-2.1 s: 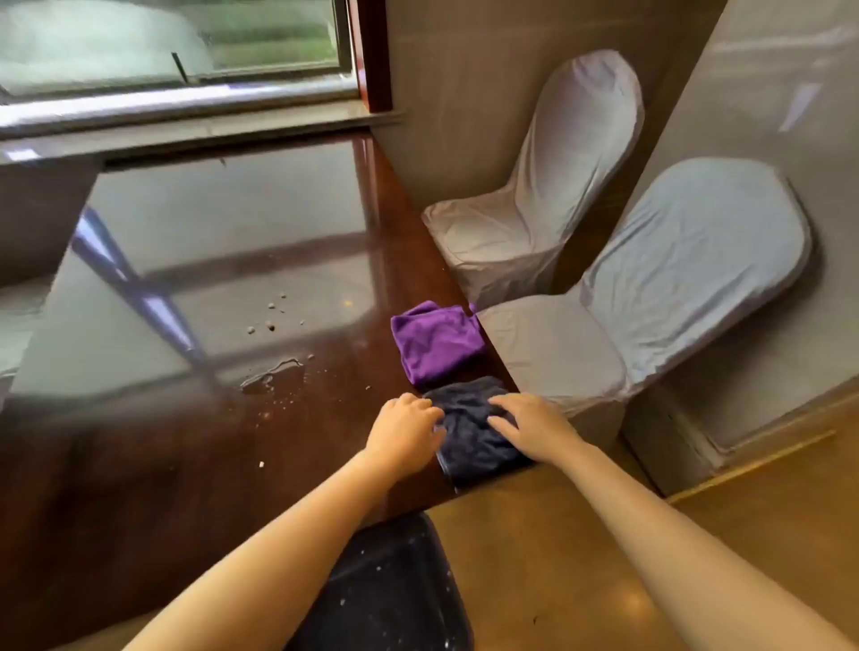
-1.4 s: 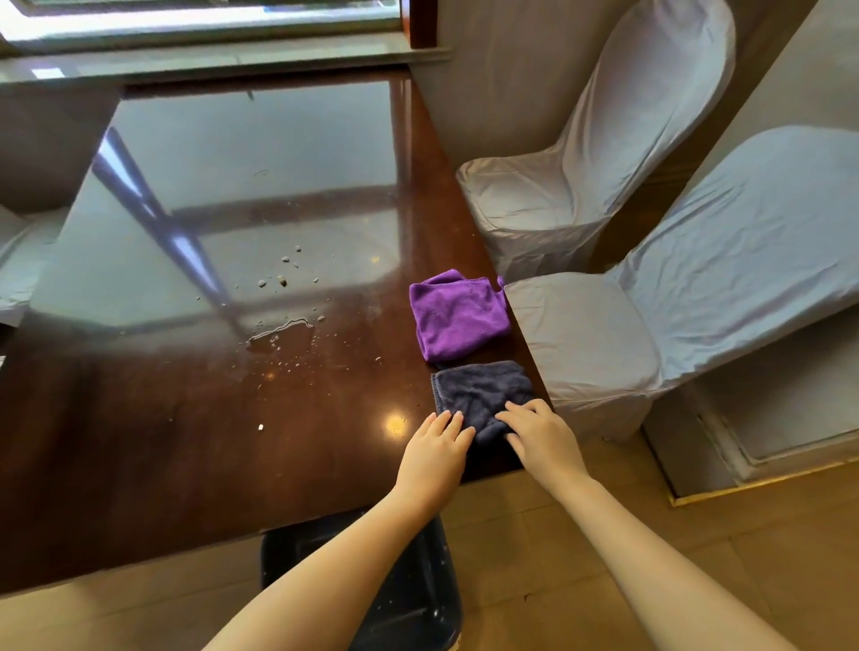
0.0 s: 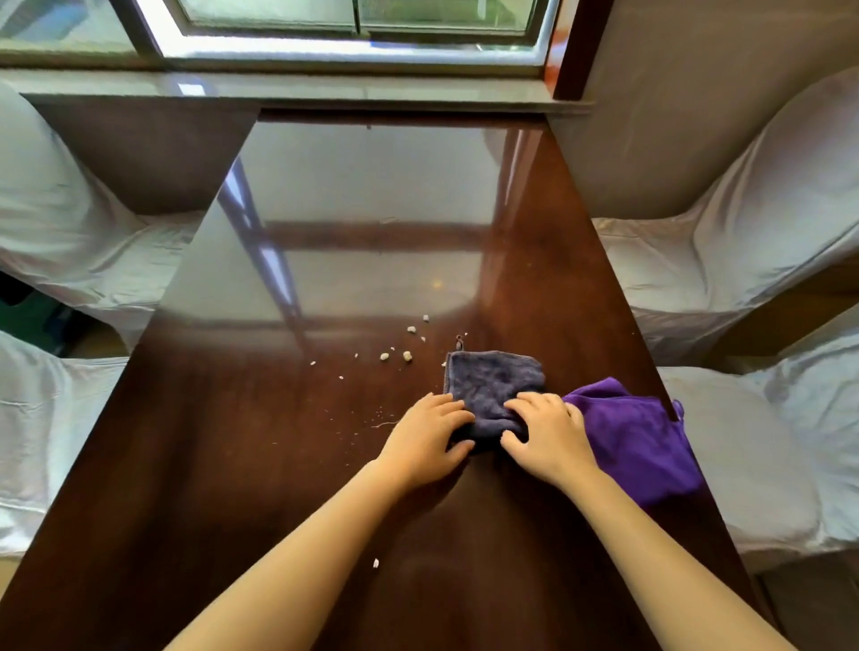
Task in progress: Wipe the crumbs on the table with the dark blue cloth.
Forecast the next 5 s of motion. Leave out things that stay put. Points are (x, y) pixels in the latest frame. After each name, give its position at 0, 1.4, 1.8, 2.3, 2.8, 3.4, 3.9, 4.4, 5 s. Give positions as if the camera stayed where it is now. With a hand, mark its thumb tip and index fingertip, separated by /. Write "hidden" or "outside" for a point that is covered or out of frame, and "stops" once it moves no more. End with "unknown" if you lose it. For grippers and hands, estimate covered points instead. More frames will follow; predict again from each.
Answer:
dark blue cloth: (493, 392) (411, 341) (356, 360) (356, 431) (377, 506) (408, 386) (442, 508) (470, 457) (361, 563)
white crumbs: (405, 346) (365, 354) (312, 382) (306, 461) (317, 540) (339, 549) (339, 549) (339, 549) (319, 579)
left hand: (467, 441)/(470, 417) (259, 386)/(244, 358) (255, 388)/(243, 359) (254, 429)/(241, 396) (264, 491)/(246, 450) (261, 497)/(243, 456) (263, 493)/(246, 455) (251, 526)/(230, 483) (244, 560)/(224, 514)
right hand: (505, 427)/(508, 398) (382, 343)/(373, 311) (332, 369)/(315, 338) (333, 446)/(309, 411) (347, 527)/(322, 481) (375, 384)/(375, 349) (407, 509)/(409, 455) (433, 456)/(436, 410) (333, 595)/(301, 547)

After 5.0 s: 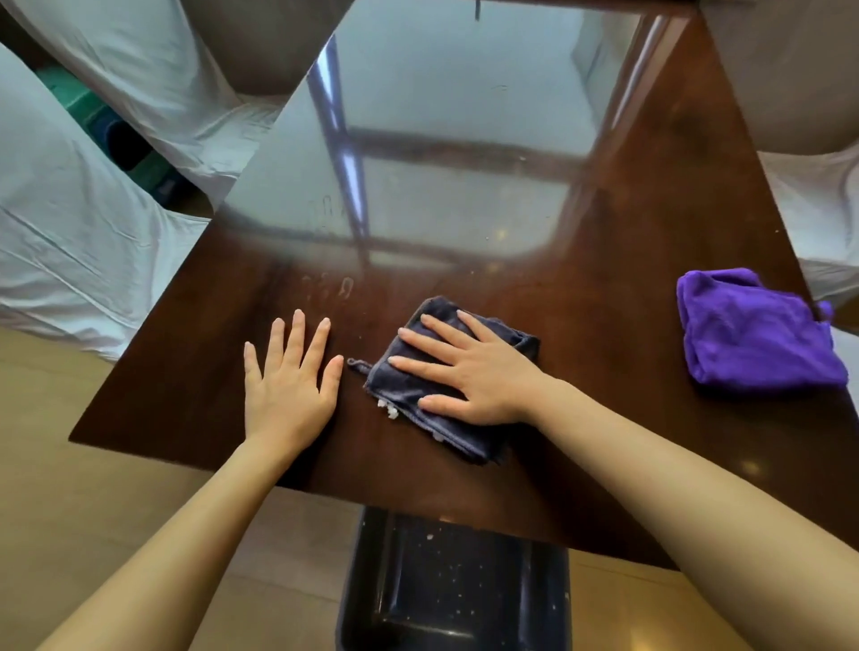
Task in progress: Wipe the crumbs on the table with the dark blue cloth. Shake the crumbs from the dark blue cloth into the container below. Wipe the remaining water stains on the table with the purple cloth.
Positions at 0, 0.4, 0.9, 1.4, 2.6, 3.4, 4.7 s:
dark blue cloth: (448, 377) (453, 465) (479, 515) (452, 589) (499, 589) (548, 587) (775, 480)
white crumbs: (391, 411) (385, 494) (434, 550) stops
left hand: (335, 358)/(319, 316) (340, 372)/(326, 329) (340, 371)/(327, 329) (389, 407)/(390, 353) (411, 584)/(463, 590) (485, 626)/(520, 604) (739, 466)/(731, 396)
right hand: (420, 397)/(391, 353) (412, 504)/(385, 446) (449, 564)/(408, 515) (455, 595)/(428, 547) (586, 610)/(564, 576) (629, 601)/(605, 582) (792, 398)/(785, 368)

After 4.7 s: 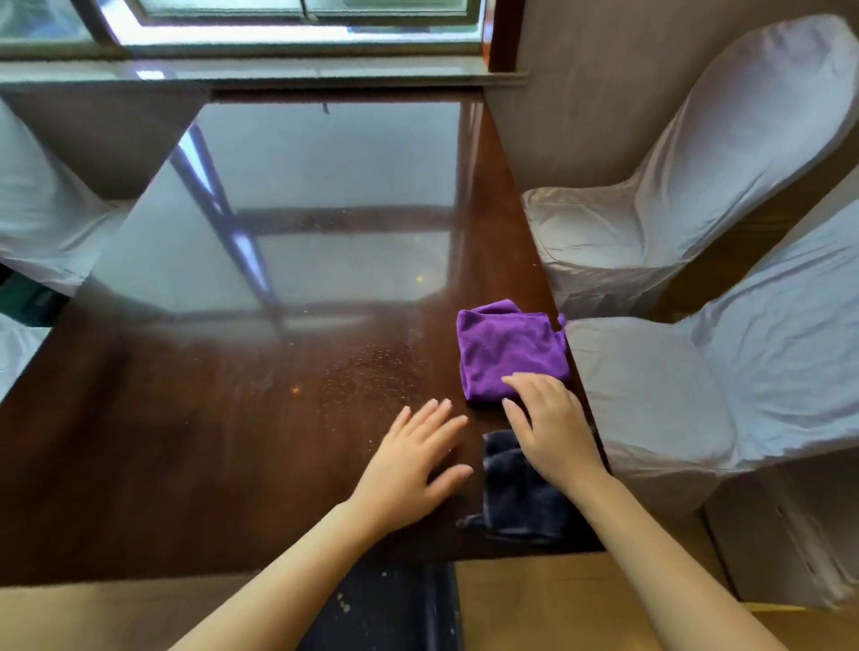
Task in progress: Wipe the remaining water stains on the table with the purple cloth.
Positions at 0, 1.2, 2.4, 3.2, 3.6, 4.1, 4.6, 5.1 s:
purple cloth: (510, 352) (409, 296) (346, 291) (281, 285) (357, 336) (362, 500) (335, 373) (263, 464)
left hand: (468, 464)/(466, 409) (204, 347)/(188, 318) (200, 343)/(182, 314) (203, 345)/(189, 318) (195, 379)/(181, 348) (174, 464)/(158, 426) (160, 464)/(155, 426) (155, 465)/(157, 426)
right hand: (507, 401)/(506, 379) (358, 292)/(367, 268) (308, 301)/(309, 273) (246, 295)/(247, 272) (315, 346)/(320, 316) (307, 531)/(310, 473) (280, 385)/(290, 348) (209, 502)/(206, 453)

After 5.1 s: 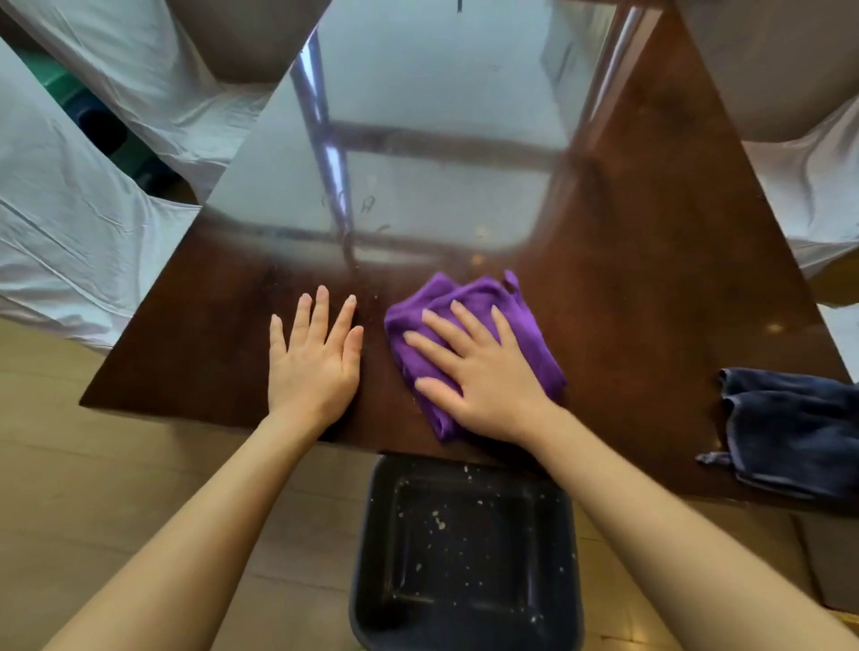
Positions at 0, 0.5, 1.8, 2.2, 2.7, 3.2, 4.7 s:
purple cloth: (470, 352) (508, 442) (570, 430) (455, 465) (469, 285) (413, 364) (788, 279)
left hand: (357, 330)/(347, 293) (361, 332)/(349, 296) (363, 335)/(348, 296) (359, 332)/(346, 294) (324, 347)/(304, 299) (344, 347)/(328, 296) (763, 297)/(740, 262)
right hand: (418, 379)/(409, 329) (493, 475)/(453, 439) (523, 460)/(524, 403) (464, 481)/(462, 423) (423, 276)/(428, 255) (401, 426)/(398, 349) (816, 284)/(803, 251)

